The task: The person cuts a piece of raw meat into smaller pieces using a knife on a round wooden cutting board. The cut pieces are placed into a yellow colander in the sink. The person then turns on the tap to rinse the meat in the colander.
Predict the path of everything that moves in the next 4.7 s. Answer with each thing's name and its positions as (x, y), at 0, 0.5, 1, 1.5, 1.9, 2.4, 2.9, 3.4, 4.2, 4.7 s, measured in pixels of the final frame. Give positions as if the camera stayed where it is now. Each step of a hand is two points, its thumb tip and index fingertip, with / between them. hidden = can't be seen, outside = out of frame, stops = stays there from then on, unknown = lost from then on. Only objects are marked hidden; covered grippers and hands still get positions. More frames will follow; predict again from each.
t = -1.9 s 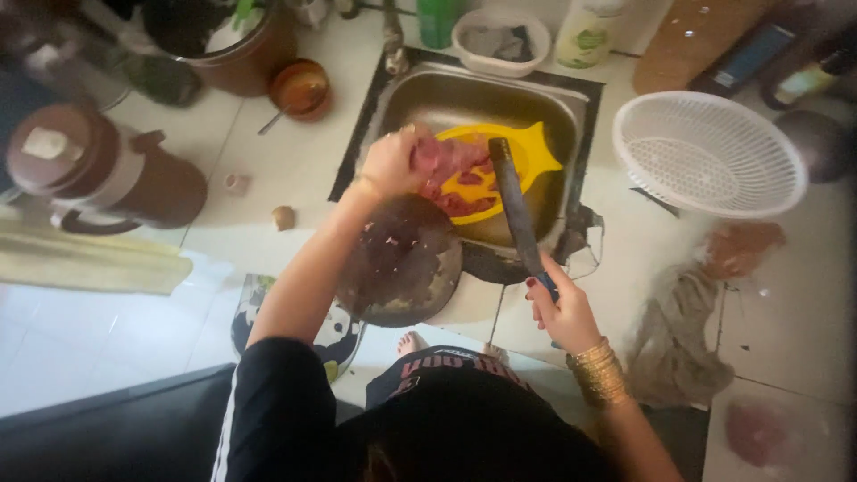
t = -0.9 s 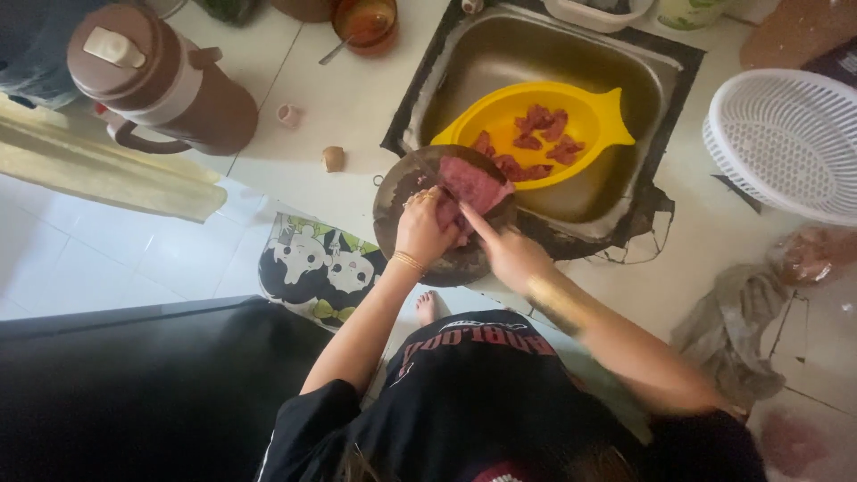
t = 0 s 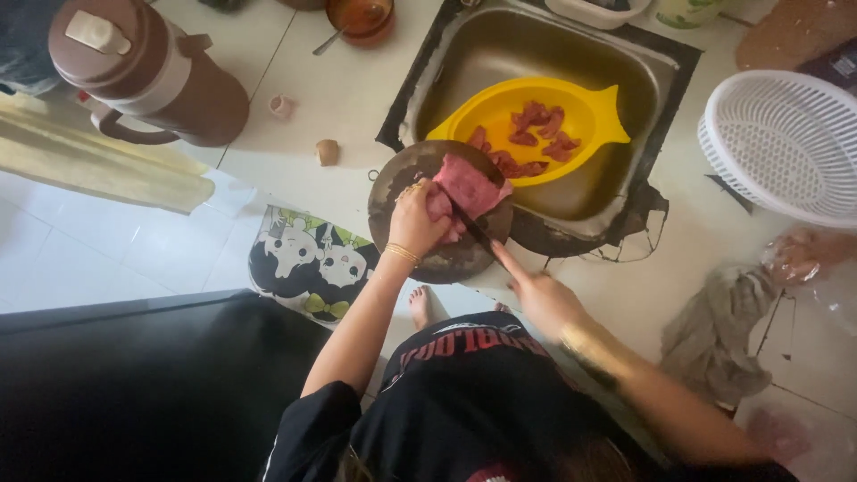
knife with blue handle: (474, 230) (464, 225) (457, 209) (460, 200) (542, 153) (458, 239) (425, 184) (411, 165) (468, 245) (459, 240)
raw meat chunk: (441, 209) (424, 211) (420, 204) (394, 193) (421, 192) (425, 203) (436, 199) (435, 197) (418, 206) (431, 227)
thick raw meat slab: (471, 185) (471, 185) (473, 184) (477, 179) (551, 138) stops
left hand: (444, 221)/(434, 195) (431, 225)/(421, 194) (421, 217)/(425, 190) (405, 210)/(401, 173) (425, 202)/(427, 167) (434, 230)/(411, 198) (438, 218)/(425, 191) (443, 227)/(431, 206) (431, 223)/(421, 209) (445, 241)/(429, 221)
right hand: (509, 281)/(491, 239) (504, 280)/(487, 238) (487, 258)/(473, 219) (492, 249)/(476, 213) (560, 220)/(555, 170) (503, 299)/(484, 260) (458, 246)/(437, 201) (452, 242)/(438, 200) (498, 294)/(483, 247) (492, 288)/(475, 241)

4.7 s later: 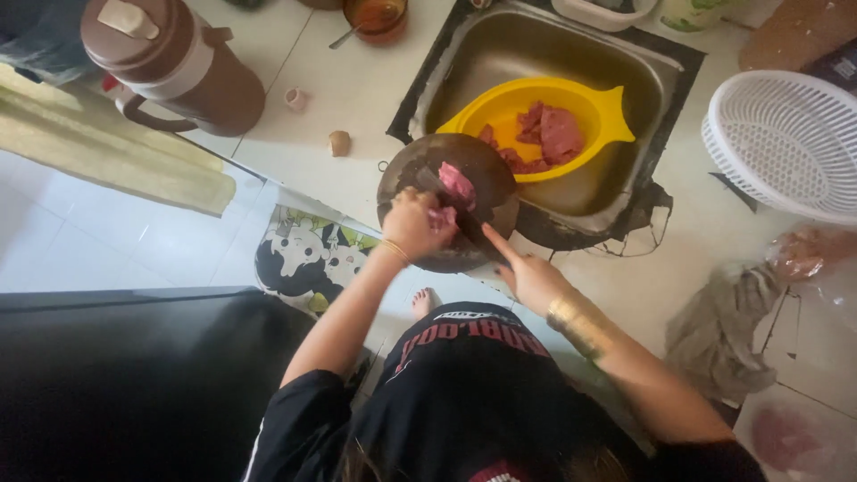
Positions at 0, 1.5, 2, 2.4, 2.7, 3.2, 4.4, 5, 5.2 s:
knife with blue handle: (469, 225) (442, 199) (432, 190) (485, 229) (452, 226) (466, 239) (461, 241) (497, 189) (536, 190)
raw meat chunk: (441, 217) (438, 211) (441, 222) (436, 219) (432, 224) (433, 225) (427, 227) (449, 204) (434, 196)
left hand: (454, 231)/(438, 211) (443, 223)/(436, 209) (452, 233)/(441, 214) (444, 236)/(431, 212) (444, 236)/(433, 218) (443, 234)/(433, 223) (433, 243)/(426, 234) (466, 214)/(457, 192) (446, 208)/(447, 195)
right hand: (500, 272)/(484, 226) (478, 261)/(460, 220) (465, 247)/(450, 204) (526, 288)/(507, 244) (496, 286)/(474, 243) (502, 287)/(482, 242) (499, 281)/(479, 238) (530, 262)/(527, 210) (563, 270)/(566, 218)

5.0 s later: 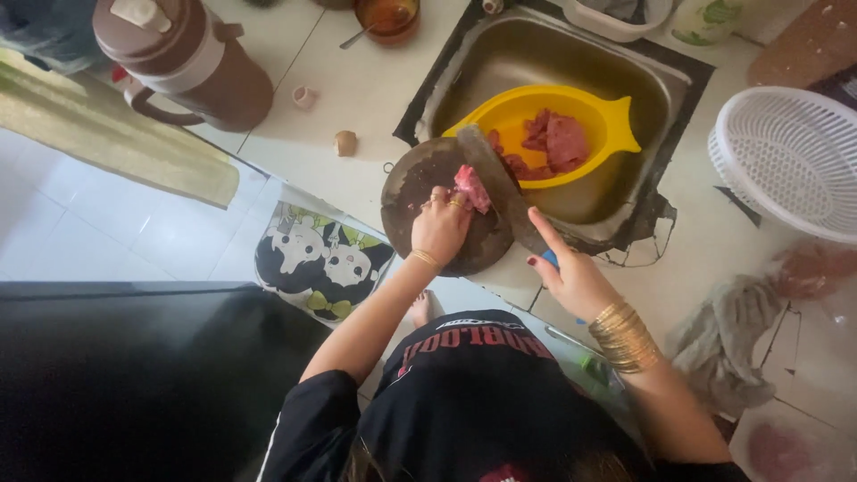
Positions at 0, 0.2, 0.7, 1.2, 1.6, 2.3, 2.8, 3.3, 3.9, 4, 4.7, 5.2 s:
knife with blue handle: (503, 190) (543, 192) (586, 211) (512, 191) (488, 212) (473, 194) (424, 159) (431, 171) (477, 205) (468, 223) (455, 217) (459, 224)
raw meat chunk: (454, 204) (439, 195) hidden hidden hidden hidden hidden hidden hidden hidden hidden hidden
marbled raw meat piece: (473, 186) (473, 186) (486, 180) (460, 191) (457, 187) (438, 193) (432, 203) (436, 211) (430, 209) (434, 213) (432, 211) (412, 198)
left hand: (470, 214)/(463, 192) (451, 207)/(453, 195) (506, 172)/(474, 150) (471, 215)/(464, 180) (459, 205)/(452, 191) (456, 213)/(435, 179) (440, 216)/(432, 192) (443, 215)/(431, 194) (430, 221)/(424, 197) stops
right hand: (534, 264)/(533, 212) (567, 273)/(572, 222) (593, 283)/(605, 241) (537, 268)/(534, 218) (531, 285)/(506, 238) (500, 249)/(487, 207) (461, 227)/(445, 184) (468, 240)/(453, 198) (505, 261)/(489, 215) (507, 276)/(486, 233) (490, 272)/(473, 228) (496, 274)/(479, 230)

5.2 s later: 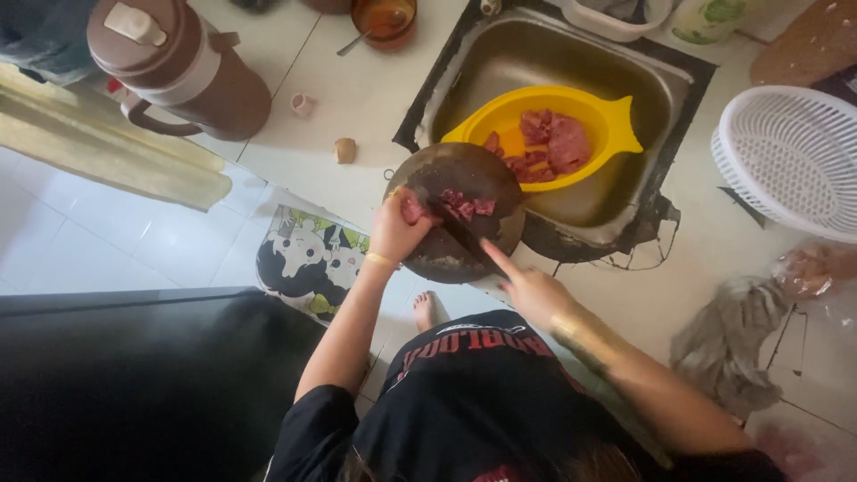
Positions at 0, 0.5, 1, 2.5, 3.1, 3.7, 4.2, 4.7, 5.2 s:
knife with blue handle: (461, 234) (463, 212) (414, 180) (447, 211) (526, 213) (590, 127) (682, 228) (690, 253) (688, 254)
marbled raw meat piece: (412, 208) (438, 215) (430, 217) (435, 218) (461, 211) hidden hidden hidden hidden
yellow fish-shaped colander: (541, 138) (541, 138) (541, 138) (541, 138) (541, 138) (541, 138) (541, 138) (541, 138) (532, 120)
metal tap valve: (490, 7) (490, 7) (490, 7) (490, 7) (490, 7) (490, 7) outside outside outside
left hand: (433, 225)/(420, 210) (439, 230)/(422, 215) (438, 227)/(429, 211) (437, 227)/(433, 215) (460, 234)/(435, 188) (532, 104)/(527, 94) outside (572, 69)/(564, 79) (563, 184)/(555, 184)
right hand: (498, 284)/(481, 239) (499, 276)/(483, 230) (455, 246)/(437, 203) (483, 274)/(467, 227) (555, 285)/(550, 233) (594, 198)/(605, 150) (678, 292)/(697, 258) (677, 317)/(700, 287) (674, 322)/(694, 291)

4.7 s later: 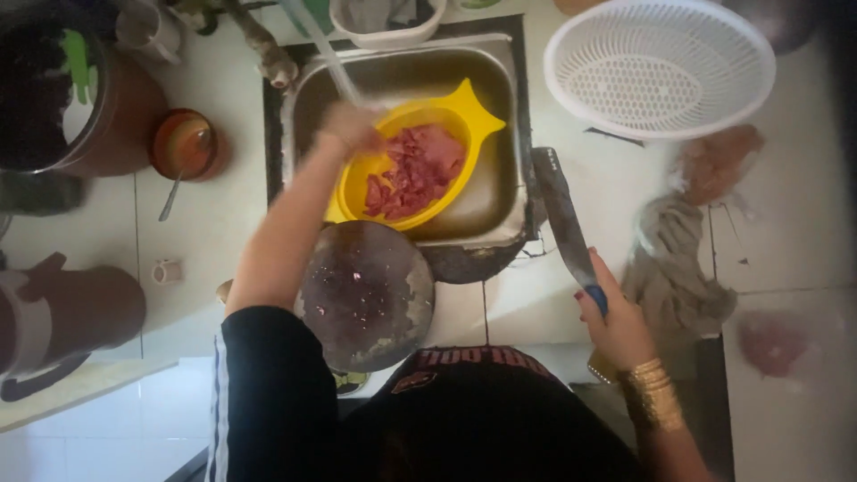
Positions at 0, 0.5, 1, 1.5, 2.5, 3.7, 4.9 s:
knife with blue handle: (566, 225) (565, 227) (571, 231) (579, 234) (534, 238) (344, 267) (360, 278)
thick raw meat slab: (441, 150) (441, 150) (441, 150) (441, 150) (383, 128) (362, 256) (362, 267)
yellow fish-shaped colander: (410, 161) (387, 143) (393, 144) (404, 148) (393, 149) stops
left hand: (373, 105)/(376, 111) (450, 183)/(446, 185) (460, 208)/(458, 203) (422, 127)/(411, 139) (387, 148)/(376, 121) (366, 274)/(346, 258) (371, 285)/(348, 272)
right hand: (584, 295)/(592, 251) (583, 300)/(589, 256) (590, 303)/(596, 262) (603, 307)/(609, 261) (562, 310)/(563, 263) (419, 308)/(375, 283) (427, 324)/(392, 293)

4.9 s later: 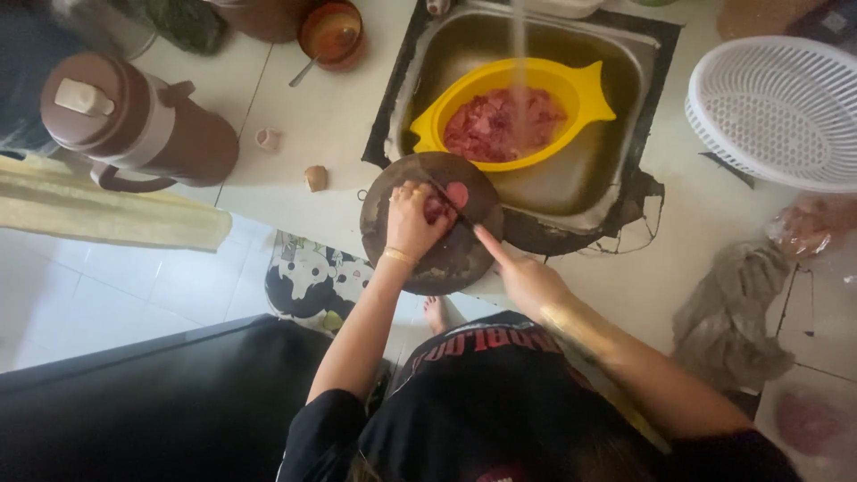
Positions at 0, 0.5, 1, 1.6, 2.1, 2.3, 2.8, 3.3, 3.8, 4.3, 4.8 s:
knife with blue handle: (454, 205) (462, 221) (438, 209) (456, 211) (399, 183) (438, 233) (445, 223) (439, 236) (432, 217) (444, 224) (388, 182)
thick raw meat slab: (438, 209) (428, 214) (426, 221) (413, 208) (419, 229) (419, 230) (407, 214) (413, 212) (420, 212) (402, 215) (411, 216)
left hand: (449, 223)/(435, 201) (442, 222)/(418, 199) (431, 219)/(417, 200) (430, 217)/(400, 189) (422, 228)/(412, 208) (420, 228)/(409, 207) (411, 214)/(396, 193) (421, 227)/(408, 208) (426, 219)/(414, 197) (406, 229)/(407, 214) (414, 228)/(407, 219)
right hand: (497, 270)/(478, 229) (508, 291)/(485, 246) (484, 277)/(463, 231) (497, 277)/(475, 229) (440, 256)/(420, 211) (478, 287)/(455, 241) (489, 285)/(471, 239) (487, 297)/(463, 258) (473, 279)/(451, 239) (486, 277)/(465, 232) (434, 255)/(415, 211)

